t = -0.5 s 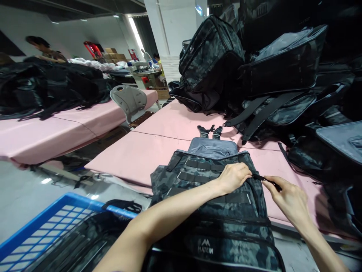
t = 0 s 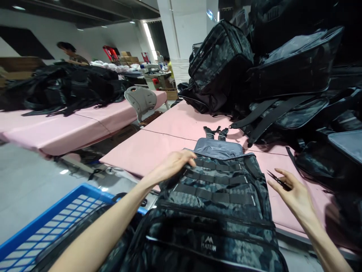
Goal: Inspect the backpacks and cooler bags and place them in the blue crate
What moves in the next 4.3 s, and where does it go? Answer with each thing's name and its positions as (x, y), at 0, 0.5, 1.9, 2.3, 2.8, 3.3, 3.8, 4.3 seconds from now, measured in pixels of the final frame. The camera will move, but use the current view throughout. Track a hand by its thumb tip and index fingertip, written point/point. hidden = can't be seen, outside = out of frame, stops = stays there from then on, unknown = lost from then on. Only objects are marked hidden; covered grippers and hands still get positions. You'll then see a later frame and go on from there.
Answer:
camouflage backpack with gray lining: (209, 215) (200, 215) (211, 161) (215, 169) (207, 187) (207, 185) (208, 193) (207, 194)
small black thread snips: (279, 181) (210, 144) hidden (309, 174) (310, 214) (314, 226) (293, 198) (296, 200)
left hand: (193, 154)/(194, 168) (126, 258)/(146, 252) (236, 192)/(236, 191) (233, 221)/(235, 210) (273, 173)/(280, 174) (275, 187)/(269, 190) (269, 177)/(270, 188) (268, 181)/(270, 191)
right hand: (269, 181)/(274, 171) (205, 148)/(208, 146) unknown

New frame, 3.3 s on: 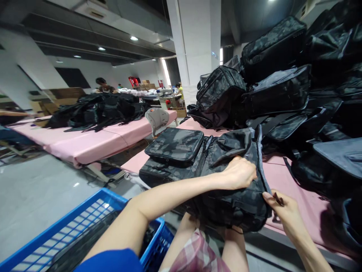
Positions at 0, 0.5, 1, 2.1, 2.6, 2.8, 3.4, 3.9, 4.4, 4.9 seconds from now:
camouflage backpack with gray lining: (206, 175) (207, 176) (206, 177) (210, 180) (204, 180) (203, 179) (208, 187) (206, 190) (206, 188) (207, 187)
small black thread snips: (278, 200) (258, 177) (260, 178) (268, 169) (265, 187) (253, 189) (267, 183) (257, 161) (258, 159) (266, 169)
left hand: (252, 175)/(249, 178) (244, 165)/(245, 172) (244, 168)/(246, 175) (237, 183)/(228, 167) (231, 192)/(226, 197) (232, 192)/(227, 197) (235, 165)/(238, 162) (230, 174)/(233, 172) (228, 176)/(233, 174) (232, 152)/(236, 147)
right hand: (263, 194)/(269, 201) (261, 178)/(261, 175) (262, 178)/(262, 176) (256, 170)/(256, 172) (259, 189)/(262, 178) (251, 192)/(251, 188) (258, 179)/(261, 176) (256, 160)/(258, 158) (258, 158)/(259, 159) (249, 169)/(252, 171)

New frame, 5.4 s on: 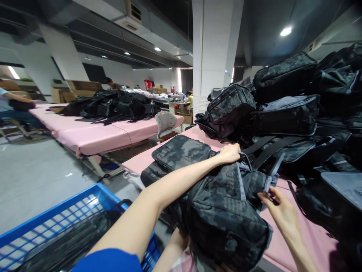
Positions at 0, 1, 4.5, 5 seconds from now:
camouflage backpack with gray lining: (210, 195) (209, 198) (183, 198) (228, 154)
small black thread snips: (270, 196) (254, 173) hidden (201, 111)
left hand: (239, 155)/(239, 152) (244, 156)/(239, 155) (162, 195)/(172, 191) (182, 170)/(182, 172)
right hand: (260, 192)/(265, 188) (258, 174)/(257, 171) unknown

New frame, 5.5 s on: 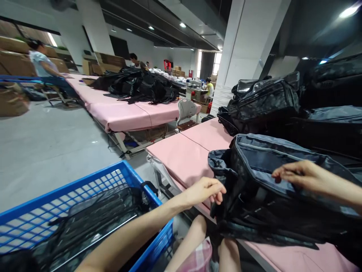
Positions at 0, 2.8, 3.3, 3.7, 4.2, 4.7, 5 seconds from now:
camouflage backpack with gray lining: (283, 193) (267, 197) (313, 227) (324, 237) (270, 224) (269, 220) (268, 219)
small black thread snips: (281, 176) outside (359, 228) outside (323, 191) (299, 174) (294, 171)
right hand: (276, 174)/(273, 178) outside/(360, 220) (344, 232)/(339, 227) (361, 247)/(357, 248) (316, 198)/(317, 205) (302, 179)/(298, 170) (303, 173)/(296, 170)

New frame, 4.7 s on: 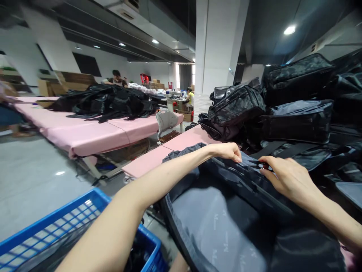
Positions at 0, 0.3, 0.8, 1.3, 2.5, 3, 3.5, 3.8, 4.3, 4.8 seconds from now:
camouflage backpack with gray lining: (240, 215) (239, 214) (239, 216) (243, 218) (242, 217) (243, 209) (244, 213) (237, 214) stops
small black thread snips: (260, 164) (255, 163) (253, 169) (250, 163) (278, 183) (285, 179) (268, 175) (255, 191) (257, 191) (272, 192)
left hand: (240, 163)/(238, 166) (238, 163)/(238, 167) (239, 164)/(238, 167) (234, 163)/(237, 166) (261, 192)/(246, 177) (241, 171)/(239, 174) (226, 154)/(229, 148) (225, 177)/(230, 176) (243, 175)/(240, 175) (241, 172)/(239, 174)
right hand: (262, 168)/(260, 161) (260, 163)/(256, 161) (259, 167)/(254, 167) (256, 162)/(251, 162) (273, 186)/(274, 174) (274, 179)/(278, 181) (270, 175)/(259, 168) (276, 199)/(252, 192) (272, 195)/(257, 193) (274, 189)/(258, 178)

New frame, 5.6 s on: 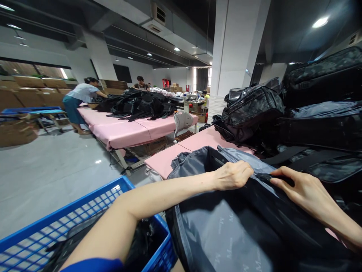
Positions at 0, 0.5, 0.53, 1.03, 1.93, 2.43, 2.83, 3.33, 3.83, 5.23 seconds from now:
camouflage backpack with gray lining: (243, 215) (240, 214) (240, 214) (241, 221) (237, 227) (236, 229) (237, 226) (238, 222) (238, 216) (236, 214)
small black thread snips: (271, 177) (260, 177) (260, 177) (296, 219) (271, 197) (277, 195) (277, 198) (274, 192) (257, 175) (256, 177)
left hand: (248, 173)/(248, 175) (244, 169)/(244, 172) (244, 167)/(243, 171) (267, 192)/(256, 203) (261, 201)/(257, 205) (265, 204)/(259, 212) (268, 206)/(261, 209) (243, 175)/(243, 176) (238, 166)/(237, 169) (239, 166)/(237, 169)
right hand: (272, 178)/(270, 177) (263, 176)/(262, 176) (265, 177)/(263, 176) (296, 216)/(275, 202) (263, 198)/(268, 200) (266, 201)/(272, 204) (264, 200)/(271, 204) (265, 196)/(263, 189) (266, 178)/(261, 172) (272, 180)/(262, 174)

